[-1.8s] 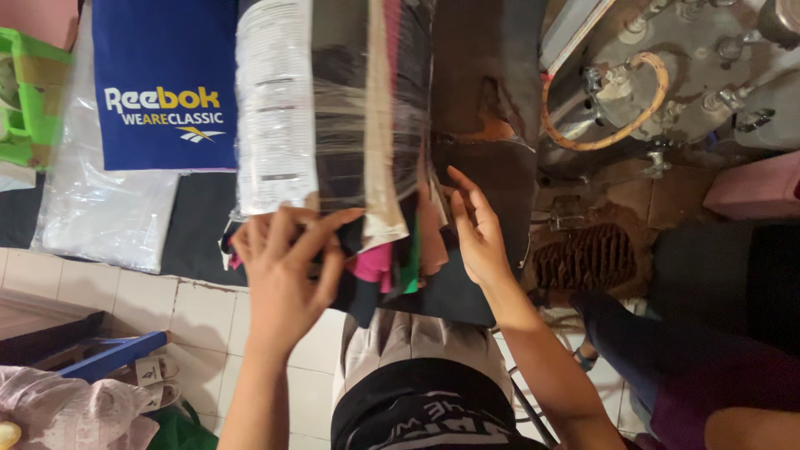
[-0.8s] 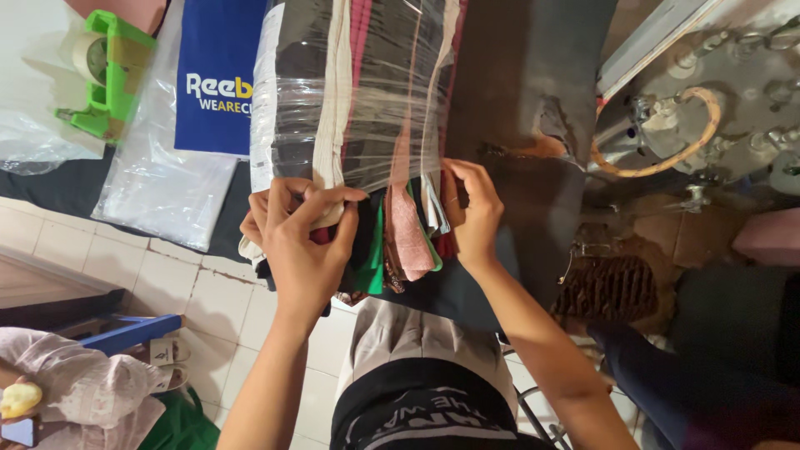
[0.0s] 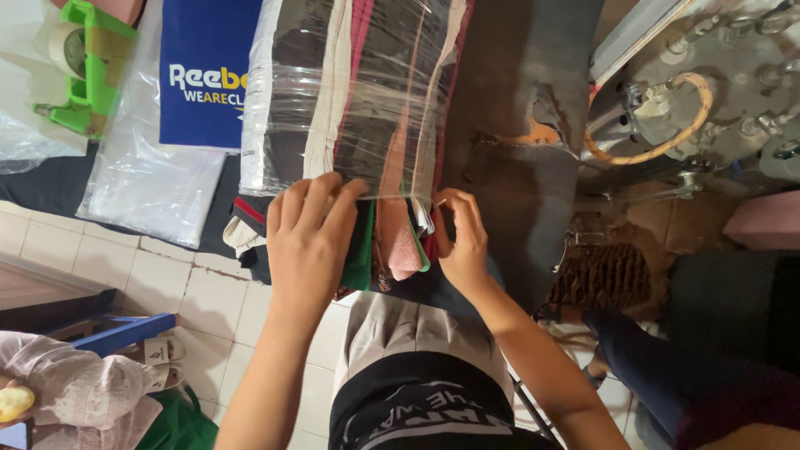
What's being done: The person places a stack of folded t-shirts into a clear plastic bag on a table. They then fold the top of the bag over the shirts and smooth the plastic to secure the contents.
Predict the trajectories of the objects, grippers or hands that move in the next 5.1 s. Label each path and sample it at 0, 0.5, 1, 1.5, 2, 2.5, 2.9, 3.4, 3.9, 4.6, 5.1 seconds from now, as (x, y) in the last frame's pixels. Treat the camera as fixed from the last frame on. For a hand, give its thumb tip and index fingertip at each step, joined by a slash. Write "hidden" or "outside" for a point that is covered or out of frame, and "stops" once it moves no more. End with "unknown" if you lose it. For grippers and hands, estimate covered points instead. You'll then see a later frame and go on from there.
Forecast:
stack of folded t-shirts in clear plastic bag: (352, 119) (356, 119) (356, 127) (374, 130) (389, 133) (382, 132) (370, 112) (367, 104) (385, 108) (377, 115) (384, 108)
left hand: (353, 211)/(360, 182) (388, 210)/(396, 193) (395, 238)/(412, 222) (462, 291)/(489, 273) outside/(589, 440) (400, 298)/(401, 243) (412, 248)/(399, 200) (428, 282)/(411, 240) (321, 183)/(316, 162) (301, 230)/(305, 221) (326, 189)/(330, 163)
right hand: (437, 209)/(441, 198) (442, 203)/(444, 192) (444, 218)/(443, 212) (437, 249)/(439, 237) (451, 249)/(451, 231) (443, 265)/(443, 243) (453, 223)/(453, 212) (470, 228)/(460, 214) (427, 198)/(427, 177) (431, 235)/(422, 229) (289, 217)/(277, 171)

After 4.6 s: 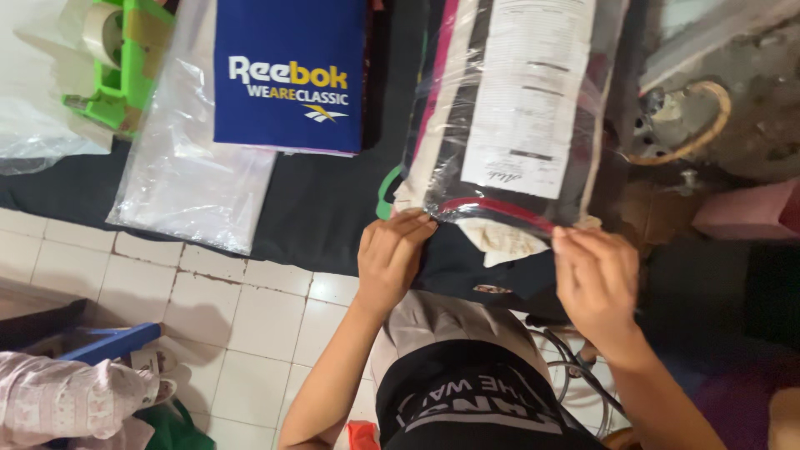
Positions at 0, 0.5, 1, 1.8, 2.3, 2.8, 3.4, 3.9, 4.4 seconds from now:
stack of folded t-shirts in clear plastic bag: (519, 115) (522, 108) (503, 115) (516, 133) (535, 117) (570, 115) (596, 102) stops
left hand: (419, 232)/(429, 222) (415, 187)/(406, 159) (486, 255)/(432, 202) (442, 220)/(432, 200) (439, 213)/(441, 203) (473, 194)/(478, 187) (490, 187)/(484, 173) (501, 184)/(489, 170) (494, 210)/(495, 207)
right hand: (558, 236)/(558, 232) (420, 219)/(412, 170) (439, 198)/(437, 177) (446, 291)/(438, 242) (476, 252)/(454, 228) (479, 251)/(532, 231) (533, 235)/(563, 222) (523, 227)/(562, 213) (521, 221)/(563, 207)

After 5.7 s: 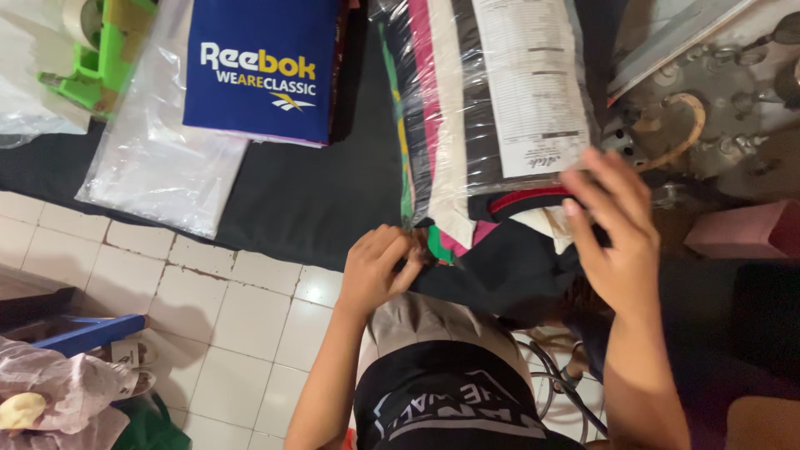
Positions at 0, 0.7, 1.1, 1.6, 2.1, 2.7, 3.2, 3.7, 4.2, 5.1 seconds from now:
stack of folded t-shirts in clear plastic bag: (488, 115) (514, 94) (505, 105) (478, 52) (479, 60) (484, 55) (467, 55) (475, 44) (469, 52) (475, 44)
left hand: (419, 248)/(410, 245) (460, 236)/(473, 211) (489, 273)/(420, 186) (442, 205)/(387, 116) (433, 191)/(421, 93) (424, 184)/(386, 87) (413, 167)/(404, 124) (436, 166)/(421, 72) (423, 161)/(409, 117) (400, 179)/(435, 121)
right hand: (573, 206)/(580, 180) (596, 204)/(587, 193) (552, 255)/(616, 156) (507, 206)/(569, 111) (532, 213)/(566, 108) (535, 203)/(636, 85) (506, 202)/(540, 142) (520, 197)/(557, 85) (512, 197)/(546, 140) (521, 197)/(545, 121)

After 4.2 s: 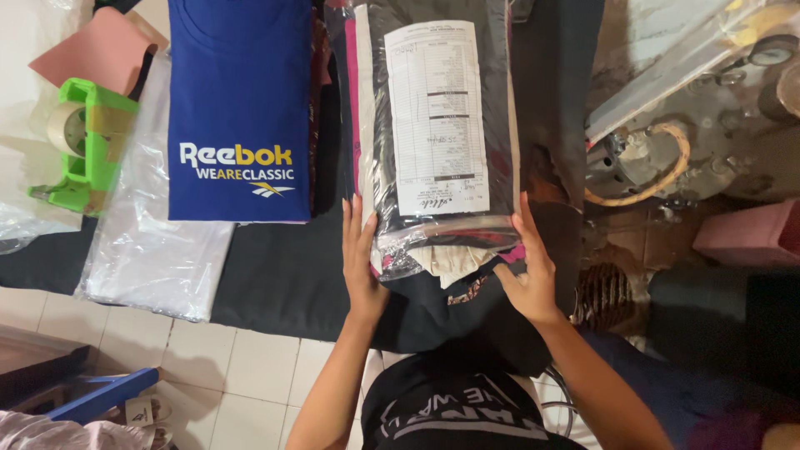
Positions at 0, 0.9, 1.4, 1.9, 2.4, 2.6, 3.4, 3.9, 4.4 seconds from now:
stack of folded t-shirts in clear plastic bag: (431, 135) (434, 130) (430, 136) (435, 172) (439, 172) (438, 174) (443, 194) (437, 182) (442, 152)
left hand: (399, 245)/(376, 212) (379, 263)/(402, 213) (383, 281)/(394, 262) (374, 304)/(331, 277) (364, 286)/(351, 256) (367, 290)/(357, 261) (359, 338)/(339, 301) (389, 296)/(371, 241) (385, 261)/(375, 233)
right hand: (493, 263)/(514, 214) (499, 268)/(507, 201) (526, 246)/(524, 234) (521, 282)/(550, 238) (520, 262)/(519, 240) (517, 268)/(515, 255) (527, 317)/(553, 266) (491, 286)/(521, 217) (504, 255)/(534, 222)

